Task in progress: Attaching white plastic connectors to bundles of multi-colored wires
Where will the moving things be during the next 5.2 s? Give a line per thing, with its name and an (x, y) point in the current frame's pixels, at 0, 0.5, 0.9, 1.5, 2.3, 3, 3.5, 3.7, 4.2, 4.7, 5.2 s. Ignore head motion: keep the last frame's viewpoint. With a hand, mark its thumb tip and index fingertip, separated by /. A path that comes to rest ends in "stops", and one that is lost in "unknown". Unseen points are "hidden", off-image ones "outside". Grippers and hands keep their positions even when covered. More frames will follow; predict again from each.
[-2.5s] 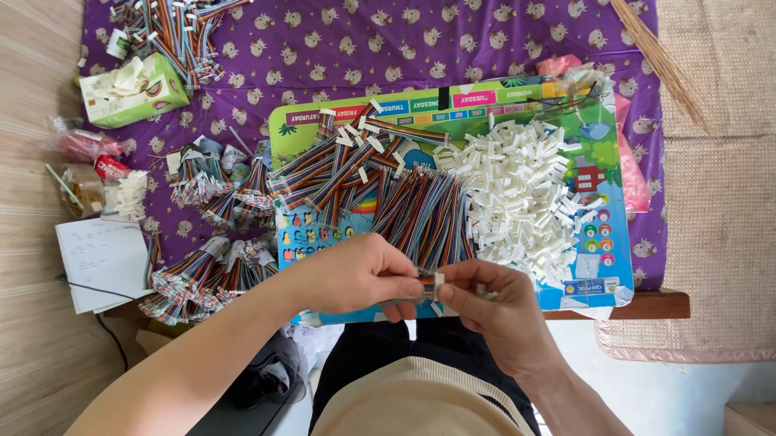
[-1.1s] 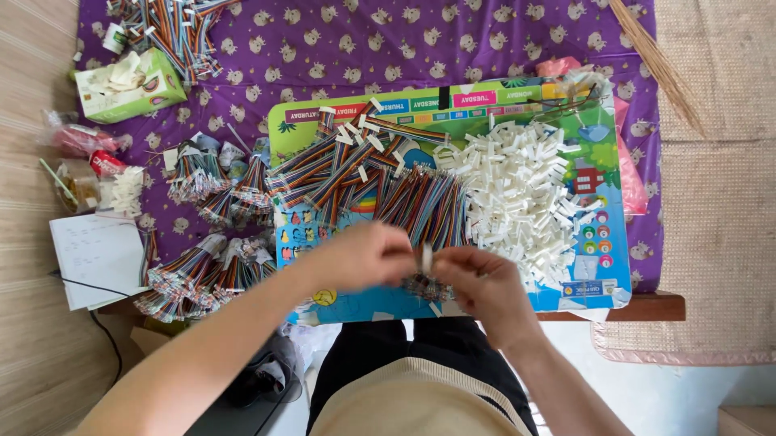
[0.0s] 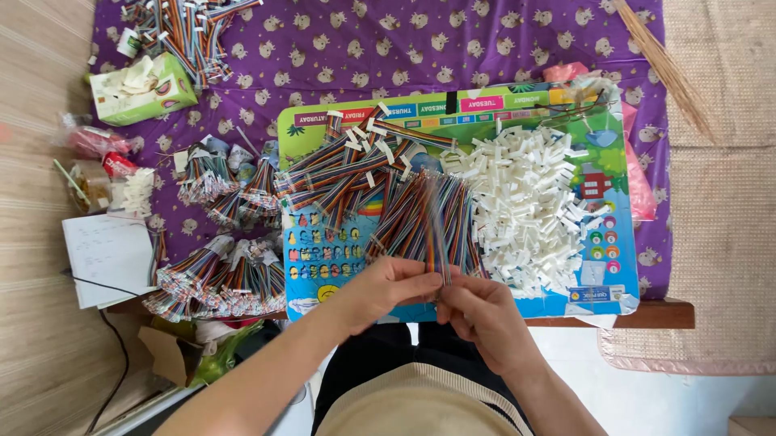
multi-colored wire bundle: (435, 240) (422, 254) (428, 306) (428, 303) (423, 306) (411, 308) (400, 299) (392, 295) (382, 302) (375, 300) (372, 296)
white plastic connector: hidden hidden hidden hidden hidden (457, 256) (449, 260) (452, 268) (456, 285) stops
left hand: (441, 282)/(460, 278) (426, 208)/(440, 211) (462, 287)/(472, 286) (465, 282)/(460, 297) (459, 279)/(465, 284) (450, 282)/(459, 281) (441, 287)/(450, 288) (442, 280)/(450, 283) (443, 301)/(447, 310) (438, 296)/(436, 306) (434, 295)/(429, 306)
right hand: (444, 290)/(440, 311) (445, 318)/(426, 314) (461, 247)/(453, 274) (469, 251)/(461, 272) (466, 251)/(439, 256) (472, 266)/(452, 231) (461, 270)/(454, 254) (454, 288)/(446, 259) (457, 281)/(441, 243) (465, 286)/(454, 275) (462, 284)/(448, 272)

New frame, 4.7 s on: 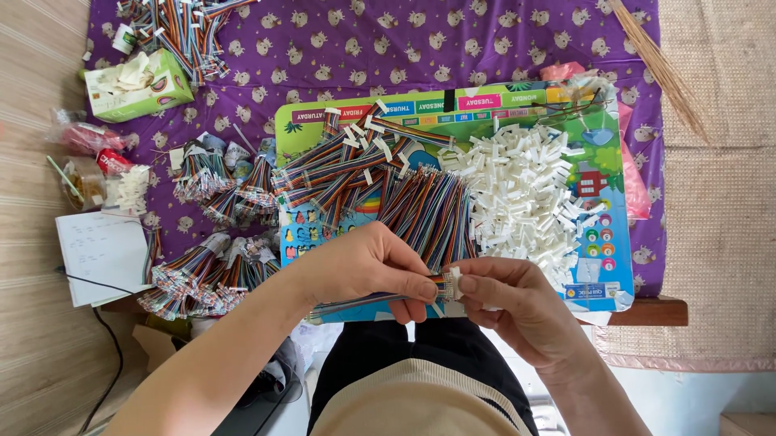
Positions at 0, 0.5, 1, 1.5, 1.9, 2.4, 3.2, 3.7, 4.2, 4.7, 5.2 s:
multi-colored wire bundle: (373, 298) (372, 294) (369, 295) (367, 296) (370, 297) (369, 301) (436, 283) (437, 279) (437, 254) (384, 253) (385, 259)
white plastic connector: (455, 283) (450, 282) (451, 289) (448, 293) (448, 289) (449, 280) (443, 286) (444, 282) (451, 258) stops
left hand: (437, 294)/(435, 304) (433, 293)/(429, 304) (428, 301)/(421, 311) (430, 300)/(424, 316) (433, 302)/(429, 307) (439, 295)/(426, 305) (433, 297)/(415, 316) (434, 287)/(413, 312) (438, 264)/(413, 279) (438, 271)/(427, 268) (443, 275)/(432, 277)
right hand: (463, 285)/(453, 273) (460, 282)/(447, 270) (460, 294)/(448, 278) (457, 299)/(446, 284) (454, 293)/(443, 283) (450, 285)/(447, 279) (441, 292)/(441, 289) (443, 289)/(443, 284) (450, 267)/(446, 264) (459, 265)/(455, 262) (456, 267)/(454, 263)

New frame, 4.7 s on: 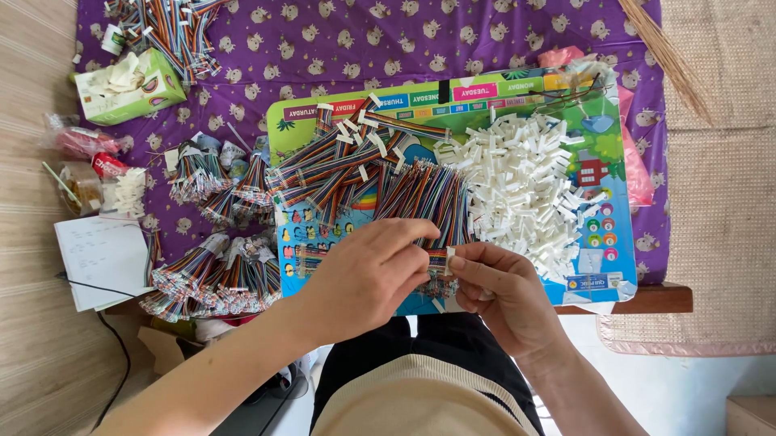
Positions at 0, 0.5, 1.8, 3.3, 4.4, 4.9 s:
multi-colored wire bundle: (370, 258) (371, 264) (347, 155) stops
multi-colored wire bundle: hidden hidden (414, 254) (422, 315) stops
white plastic connector: (450, 258) (447, 260) (391, 156) stops
left hand: (430, 272)/(418, 268) (435, 274)/(425, 277) (407, 259)/(397, 266) (459, 282)/(463, 296) (451, 286)/(459, 293) (454, 289)/(467, 283)
right hand: (453, 263)/(449, 260) (450, 265)/(448, 261) (428, 247)/(414, 255) (469, 260)/(447, 258) (455, 257)/(438, 266) (463, 254)/(458, 279)

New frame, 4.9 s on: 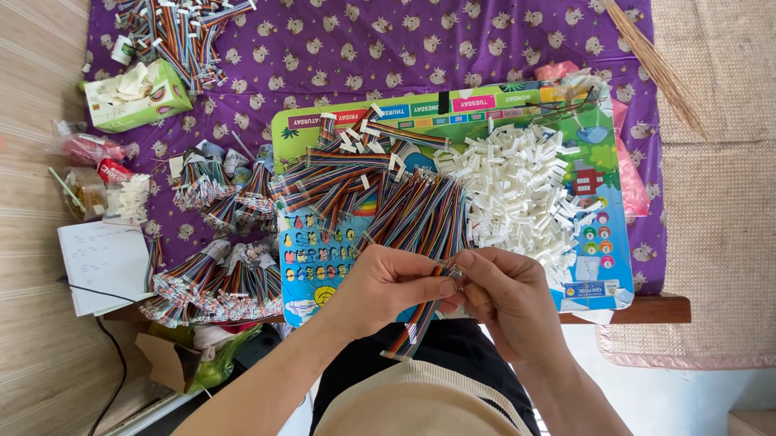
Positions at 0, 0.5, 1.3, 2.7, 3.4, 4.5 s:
multi-colored wire bundle: (421, 315) (416, 319) (413, 297) (413, 320) (391, 335) (390, 333)
white plastic connector: hidden hidden hidden (472, 285) (470, 310) (466, 312)
left hand: (452, 288)/(465, 283) (453, 289)/(431, 307) (442, 281)/(454, 280) (459, 300)/(466, 294) (453, 330)/(448, 340) (453, 332)/(445, 342)
right hand: (462, 255)/(457, 280) (458, 260)/(435, 271) (473, 246)/(440, 269) (475, 297)/(468, 262) (476, 316)/(466, 298) (474, 317)/(462, 301)

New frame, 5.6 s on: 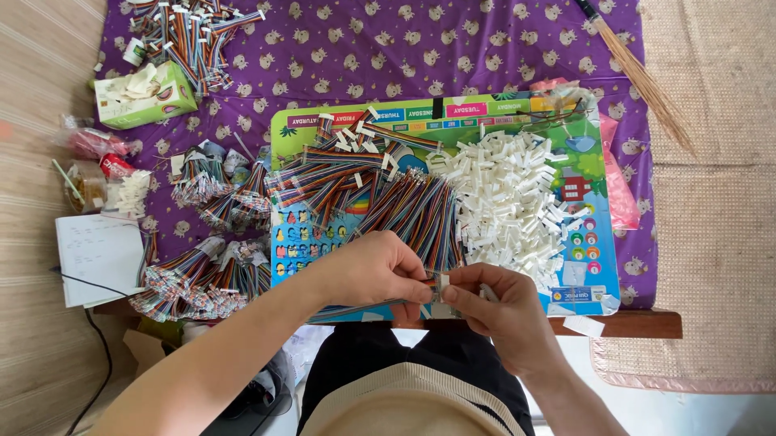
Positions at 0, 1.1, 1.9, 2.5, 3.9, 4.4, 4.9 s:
multi-colored wire bundle: (367, 306) (406, 274) (341, 165) stops
multi-colored wire bundle: hidden hidden hidden (442, 225) (424, 284) (418, 290) (407, 296)
left hand: (431, 300)/(419, 311) (425, 284)/(398, 295) (401, 241)/(391, 227) (428, 254)/(433, 230) (457, 260)/(461, 268) (452, 267)/(456, 272) (449, 269)/(447, 279)
right hand: (446, 293)/(445, 283) (439, 281)/(438, 273) (492, 236)/(478, 240) (435, 265)/(443, 279) (480, 229)/(491, 273) (455, 227)/(460, 267) (461, 230)/(437, 253)

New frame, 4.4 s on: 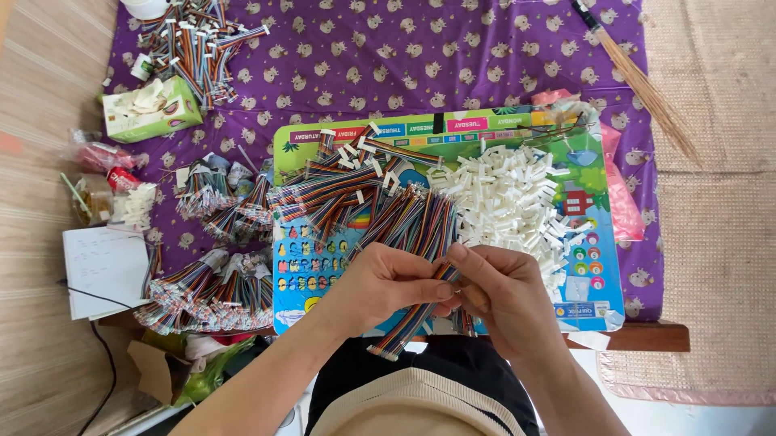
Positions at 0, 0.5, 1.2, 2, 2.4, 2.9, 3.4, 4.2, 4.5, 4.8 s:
multi-colored wire bundle: (416, 312) (405, 318) (407, 320) (398, 326) (369, 330) (369, 331) (367, 328) (420, 330) (419, 323) (416, 310)
white plastic connector: hidden hidden (464, 267) (451, 304) (449, 315) (447, 320) (443, 319) (434, 320) (430, 320) (435, 310)
left hand: (450, 291)/(455, 295) (447, 292)/(446, 301) (447, 299)/(455, 300) (438, 316)/(450, 316) (430, 331)/(428, 337) (430, 334)/(427, 342) (426, 334)/(422, 341) (427, 333)/(415, 347) (416, 328)/(397, 351) (424, 320)/(402, 344)
right hand: (453, 249)/(458, 290) (460, 252)/(436, 274) (462, 278)/(452, 243) (452, 310)/(435, 276) (457, 318)/(447, 303) (455, 323)/(446, 308) (452, 324)/(446, 312) (435, 329)/(435, 325) (430, 325)/(431, 326) (438, 317)/(437, 313)

